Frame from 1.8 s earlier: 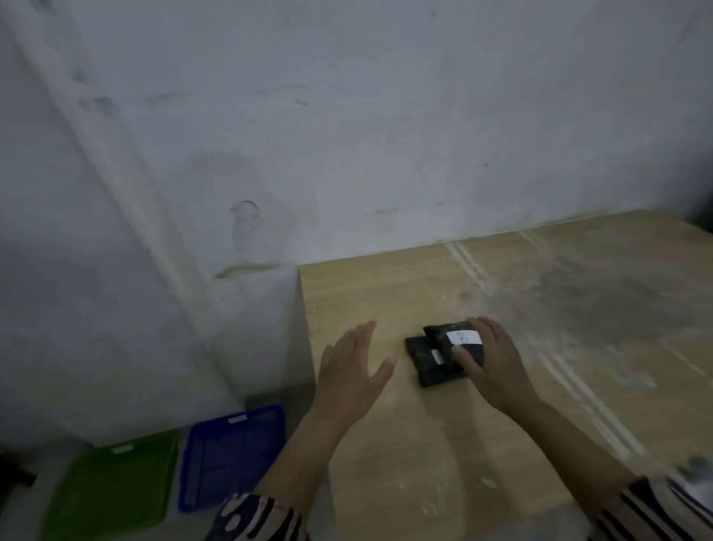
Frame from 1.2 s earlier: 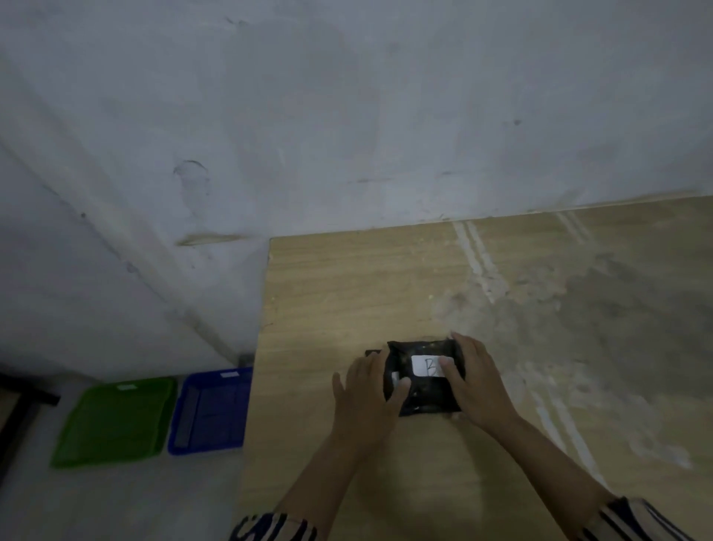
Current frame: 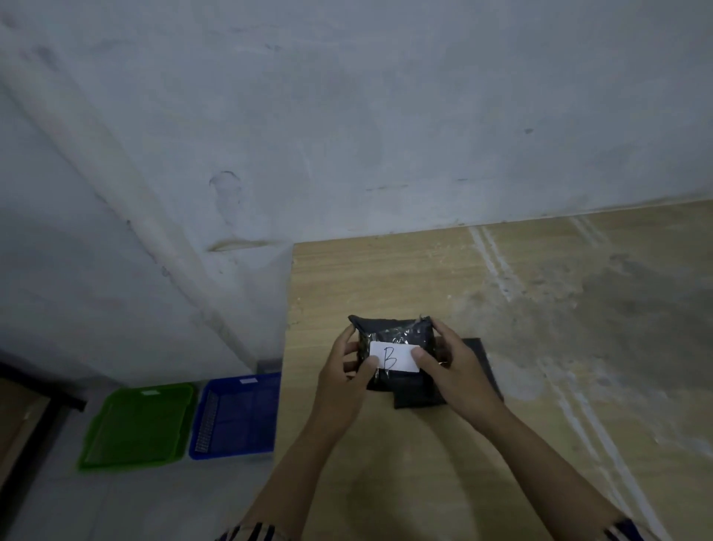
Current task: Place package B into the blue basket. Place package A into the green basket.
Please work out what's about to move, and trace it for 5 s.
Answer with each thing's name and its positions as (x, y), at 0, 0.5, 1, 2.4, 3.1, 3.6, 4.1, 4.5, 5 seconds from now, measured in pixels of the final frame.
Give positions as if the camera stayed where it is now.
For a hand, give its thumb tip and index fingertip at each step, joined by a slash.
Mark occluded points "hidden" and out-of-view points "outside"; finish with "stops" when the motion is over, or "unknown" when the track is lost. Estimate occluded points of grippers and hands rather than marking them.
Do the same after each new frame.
small black package labeled B: (393, 355) (258, 396) (184, 398) (233, 404) (226, 406) stops
left hand: (374, 353)/(356, 317) (200, 385)/(206, 358) (128, 409)/(123, 379) (211, 408)/(211, 399) (210, 409)/(211, 400) (212, 409)/(213, 398) (207, 411)/(207, 406) (174, 408)/(178, 392) (126, 372)/(135, 347)
right hand: (413, 345)/(422, 311) (287, 382)/(294, 346) (204, 388)/(220, 348) (239, 400)/(248, 387) (226, 408)/(237, 396) (224, 407)/(230, 393) (227, 407)/(235, 392) (206, 404)/(219, 387) (151, 373)/(176, 351)

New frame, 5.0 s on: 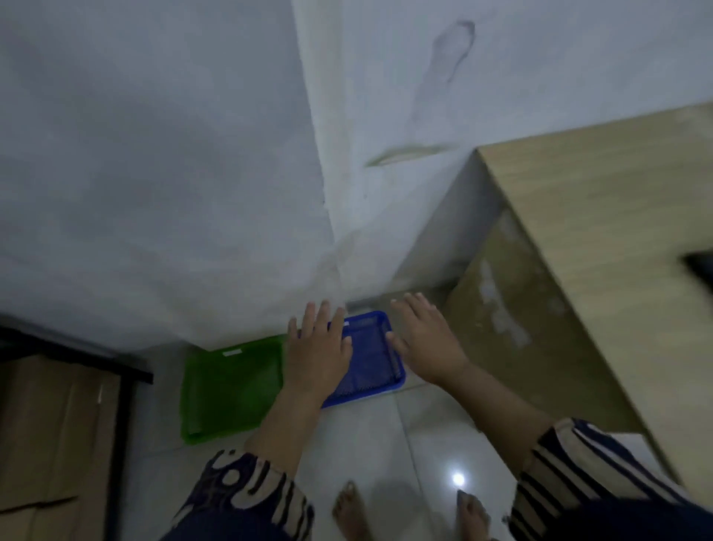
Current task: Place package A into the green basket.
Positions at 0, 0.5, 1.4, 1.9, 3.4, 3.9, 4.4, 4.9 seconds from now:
flat black package labeled A: (702, 268) (702, 268) (662, 285) (664, 277) (520, 305) (375, 339) (283, 372) (254, 377)
left hand: (348, 329)/(339, 298) (607, 312)/(585, 270) outside outside (605, 356)/(538, 296) (308, 430)/(279, 366) (205, 398)/(202, 369) (205, 381)/(196, 368)
right hand: (386, 326)/(395, 295) (656, 313)/(633, 290) outside outside (701, 318)/(706, 240) (437, 357)/(441, 298) (281, 369)/(289, 330) (250, 369)/(255, 345)

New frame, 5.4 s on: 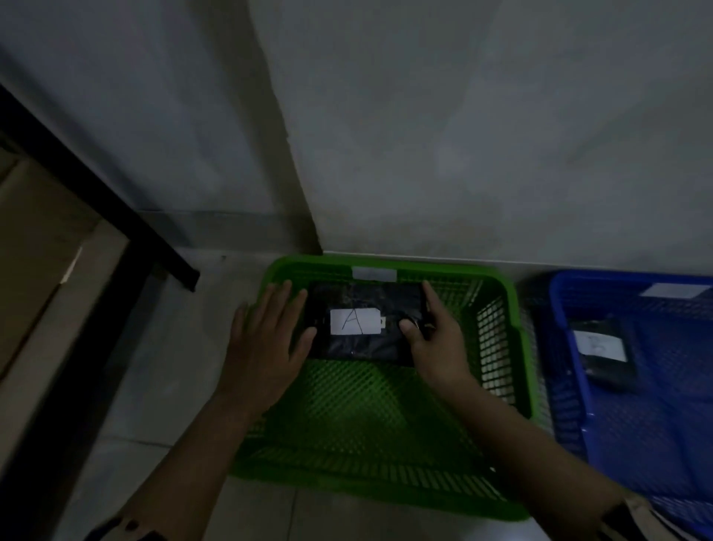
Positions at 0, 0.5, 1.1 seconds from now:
flat black package labeled A: (363, 321) (336, 325) (336, 326)
left hand: (321, 322)/(302, 289) (294, 331)/(285, 308) (297, 337)/(286, 313)
right hand: (404, 322)/(422, 279) (363, 321)/(384, 294) (340, 347)/(347, 313)

